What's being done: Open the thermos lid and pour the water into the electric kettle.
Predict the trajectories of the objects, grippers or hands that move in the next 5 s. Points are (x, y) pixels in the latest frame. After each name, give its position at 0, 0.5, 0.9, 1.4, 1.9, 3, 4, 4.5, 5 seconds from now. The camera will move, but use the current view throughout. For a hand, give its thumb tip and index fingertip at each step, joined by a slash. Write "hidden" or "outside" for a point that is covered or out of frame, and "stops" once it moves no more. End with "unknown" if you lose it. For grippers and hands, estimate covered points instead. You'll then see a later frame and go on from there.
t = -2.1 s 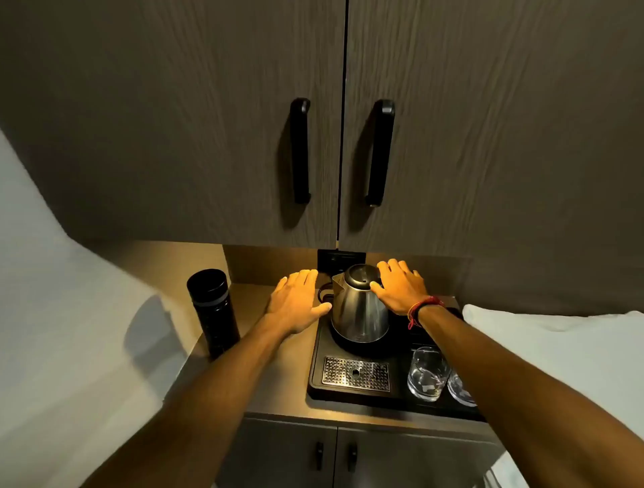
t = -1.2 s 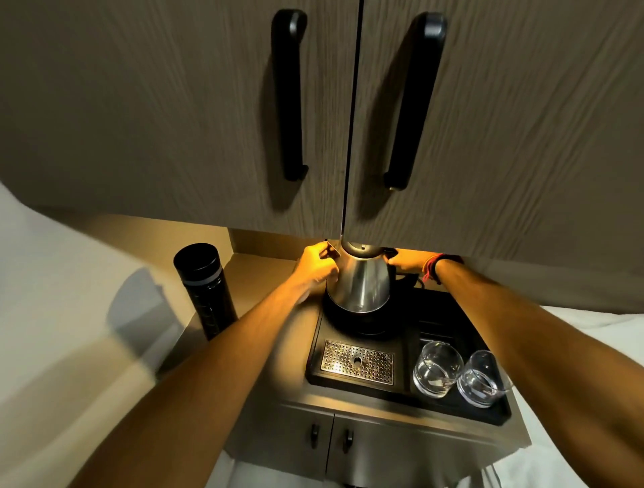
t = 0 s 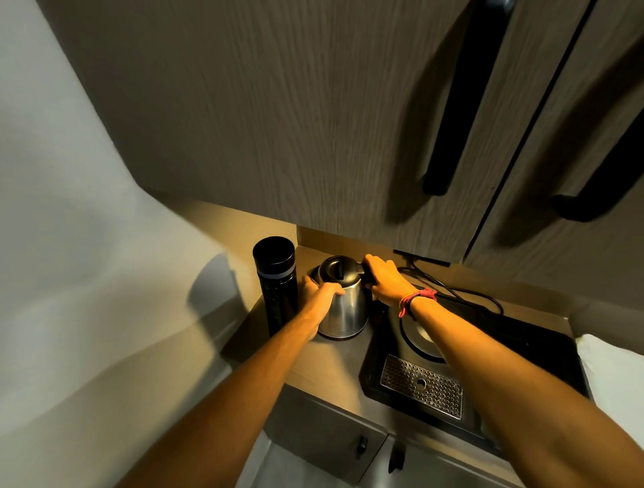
black thermos bottle: (279, 290) (279, 290) (279, 290) (279, 290) (279, 290) (277, 306) (271, 291) stops
round black thermos lid: (274, 255) (274, 255) (279, 252) (322, 287) (314, 360) stops
left hand: (343, 294)/(315, 276) (331, 267)/(315, 231) (295, 266)/(279, 231) (342, 304)/(321, 276) (337, 372)/(320, 332) (301, 301)/(278, 277) (307, 295)/(287, 261) stops
right hand: (368, 284)/(367, 275) (337, 271)/(349, 266) (344, 254)/(352, 264) (381, 260)/(372, 277) (380, 259)/(378, 247) (375, 263)/(379, 246) (374, 260)/(379, 248) (374, 261)/(377, 257) (373, 261)/(376, 257)

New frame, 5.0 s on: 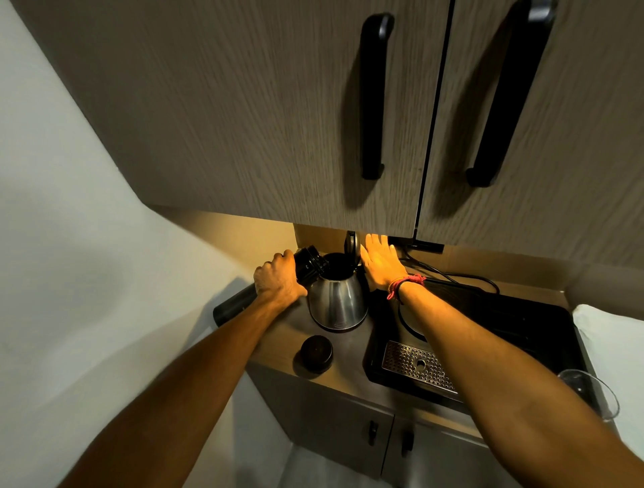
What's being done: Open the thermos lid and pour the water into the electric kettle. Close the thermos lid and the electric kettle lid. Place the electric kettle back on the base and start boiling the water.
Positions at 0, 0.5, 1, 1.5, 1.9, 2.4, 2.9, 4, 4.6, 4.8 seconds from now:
stainless steel electric kettle: (337, 294) (337, 294) (337, 294) (337, 294) (332, 295) (327, 300) (327, 300) (332, 296) (350, 265) (385, 259)
black thermos bottle: (270, 288) (271, 285) (290, 291) (275, 298) (271, 290) stops
round black thermos lid: (316, 353) (316, 353) (316, 353) (316, 353) (316, 353) (318, 349) (304, 273) (263, 256) stops
left hand: (302, 291)/(285, 262) (305, 289)/(286, 260) (312, 285)/(290, 267) (295, 292)/(265, 273) (290, 281)/(252, 252) (332, 363)/(317, 332) (320, 282)/(301, 255) (340, 300)/(324, 251) (370, 261)/(348, 223) (406, 257)/(391, 226)
right hand: (364, 252)/(368, 249) (364, 252)/(367, 248) (364, 256)/(364, 240) (355, 253)/(355, 237) (331, 261)/(342, 248) (324, 269)/(321, 249) (325, 275)/(322, 253) (371, 274)/(365, 263) (401, 262)/(413, 270) (443, 257)/(453, 264)

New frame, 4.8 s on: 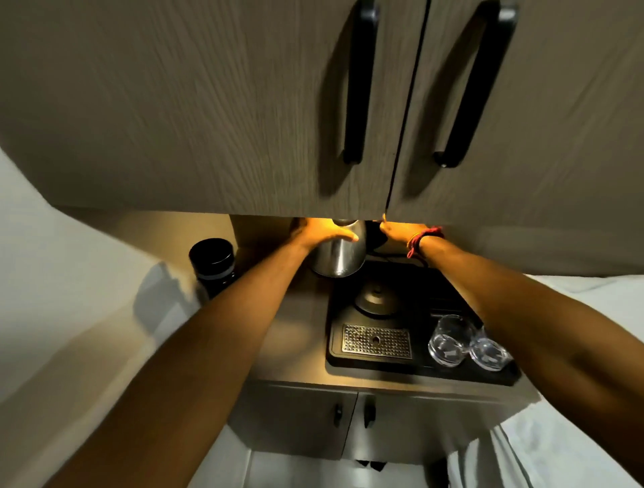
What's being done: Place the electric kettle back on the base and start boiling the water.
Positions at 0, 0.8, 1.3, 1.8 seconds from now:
stainless steel electric kettle: (340, 247) (392, 270) (392, 273) (395, 276)
left hand: (361, 242)/(342, 214) (409, 269)/(391, 237) (406, 273)/(380, 236) (401, 271)/(378, 224)
right hand: (391, 239)/(399, 244) (431, 256)/(424, 244) (434, 259)/(438, 236) (438, 276)/(440, 236)

